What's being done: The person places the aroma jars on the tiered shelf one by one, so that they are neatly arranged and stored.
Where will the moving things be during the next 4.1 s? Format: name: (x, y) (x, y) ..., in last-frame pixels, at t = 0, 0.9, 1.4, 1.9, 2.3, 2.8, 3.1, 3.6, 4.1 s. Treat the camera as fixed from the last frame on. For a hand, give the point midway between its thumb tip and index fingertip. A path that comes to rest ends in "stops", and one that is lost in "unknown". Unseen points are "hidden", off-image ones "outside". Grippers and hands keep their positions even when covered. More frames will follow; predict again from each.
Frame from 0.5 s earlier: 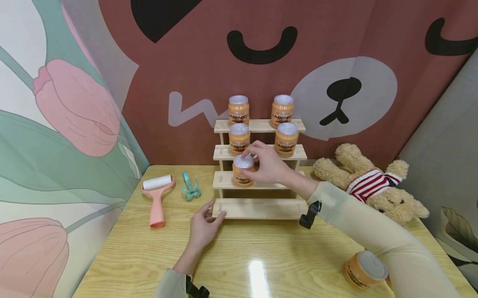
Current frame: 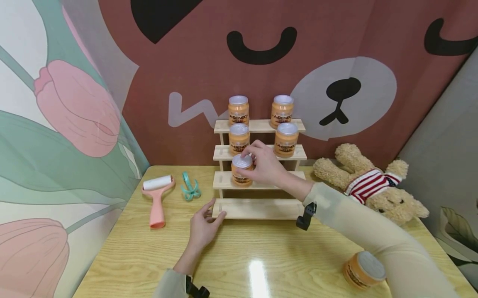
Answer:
orange aroma jar with silver lid: (364, 270) (364, 270) (364, 270) (364, 270) (364, 270) (362, 271) (362, 271) (356, 256) (343, 223)
right hand: (241, 166) (312, 164) (339, 205) (352, 234) (359, 245) (363, 263) (366, 265) (363, 253) (349, 220)

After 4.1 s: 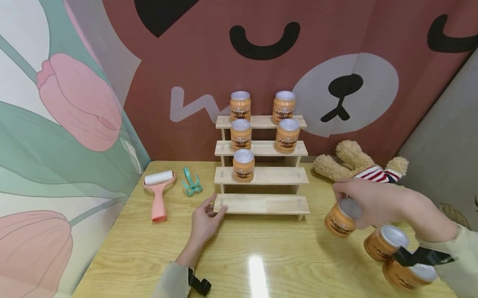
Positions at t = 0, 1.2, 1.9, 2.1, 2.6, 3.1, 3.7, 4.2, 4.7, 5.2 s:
orange aroma jar with silver lid: (343, 218) (307, 173) (292, 167) (290, 166) stops
right hand: (349, 216) (309, 171) (293, 164) (291, 163) (291, 161) (294, 161) (347, 176) (372, 211) (376, 225) (386, 236)

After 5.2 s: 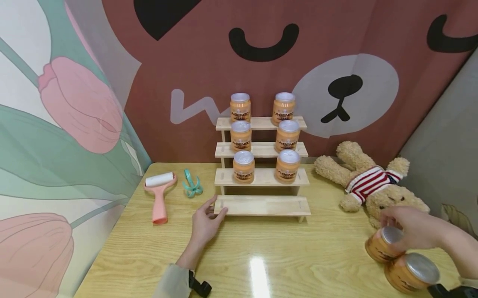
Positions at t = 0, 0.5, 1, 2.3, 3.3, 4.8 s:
orange aroma jar with silver lid: (385, 244) (368, 221) (343, 190) (277, 194) (246, 197) (242, 196)
right hand: (387, 238) (371, 217) (346, 185) (278, 190) (245, 193) (246, 186)

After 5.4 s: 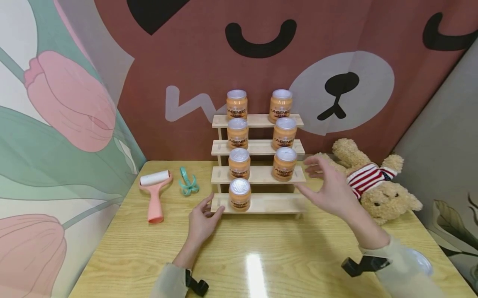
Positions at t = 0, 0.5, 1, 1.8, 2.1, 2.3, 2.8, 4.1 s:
orange aroma jar with silver lid: (418, 263) (418, 263) (418, 263) (399, 264) (379, 244) (366, 223) (337, 199) (289, 197)
right hand: (302, 175) (360, 198) (394, 226) (396, 257) (376, 233) (363, 213) (334, 189) (286, 189)

